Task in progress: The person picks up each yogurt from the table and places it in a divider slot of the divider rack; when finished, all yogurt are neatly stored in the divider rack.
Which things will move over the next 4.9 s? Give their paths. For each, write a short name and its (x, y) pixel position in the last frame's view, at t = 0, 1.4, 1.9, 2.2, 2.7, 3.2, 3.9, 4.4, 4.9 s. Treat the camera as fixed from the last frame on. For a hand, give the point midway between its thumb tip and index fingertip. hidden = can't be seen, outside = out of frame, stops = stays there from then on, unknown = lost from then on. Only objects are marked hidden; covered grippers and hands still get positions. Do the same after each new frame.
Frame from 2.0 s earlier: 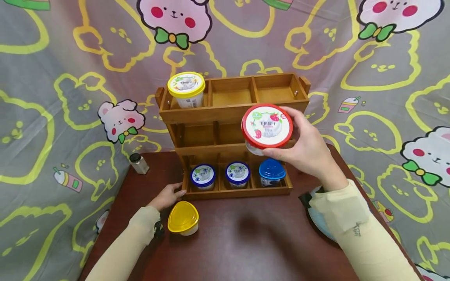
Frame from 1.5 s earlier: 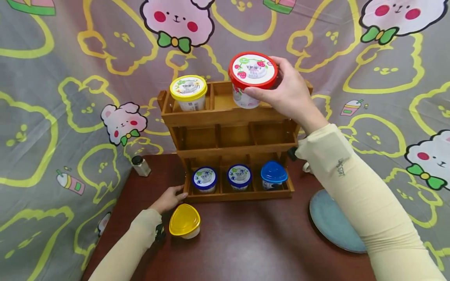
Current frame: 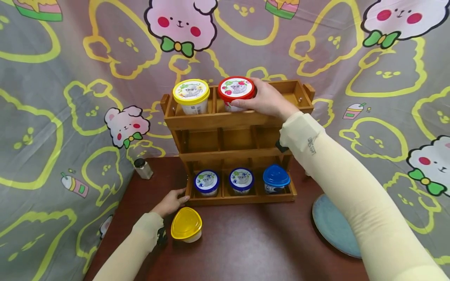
yogurt cup with triangular yellow lid: (186, 225) (186, 225) (186, 225) (186, 225) (186, 225) (186, 224) (185, 224) (187, 225) (212, 225)
right hand: (239, 91) (243, 85) (247, 101) (234, 153) (204, 214) (188, 220) (181, 222) (183, 224) (209, 224)

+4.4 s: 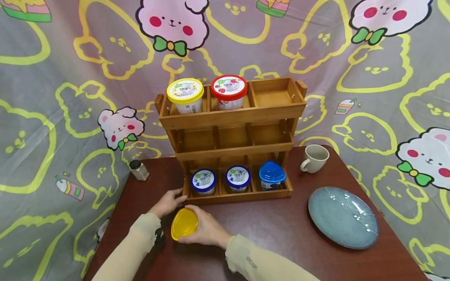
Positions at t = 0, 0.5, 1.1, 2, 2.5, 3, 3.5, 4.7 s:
yogurt cup with triangular yellow lid: (185, 225) (210, 224) (256, 219) (288, 203) (316, 135) (306, 70) (281, 76) (280, 84)
right hand: (181, 223) (207, 222) (253, 216) (287, 199) (315, 129) (305, 57) (282, 59) (279, 71)

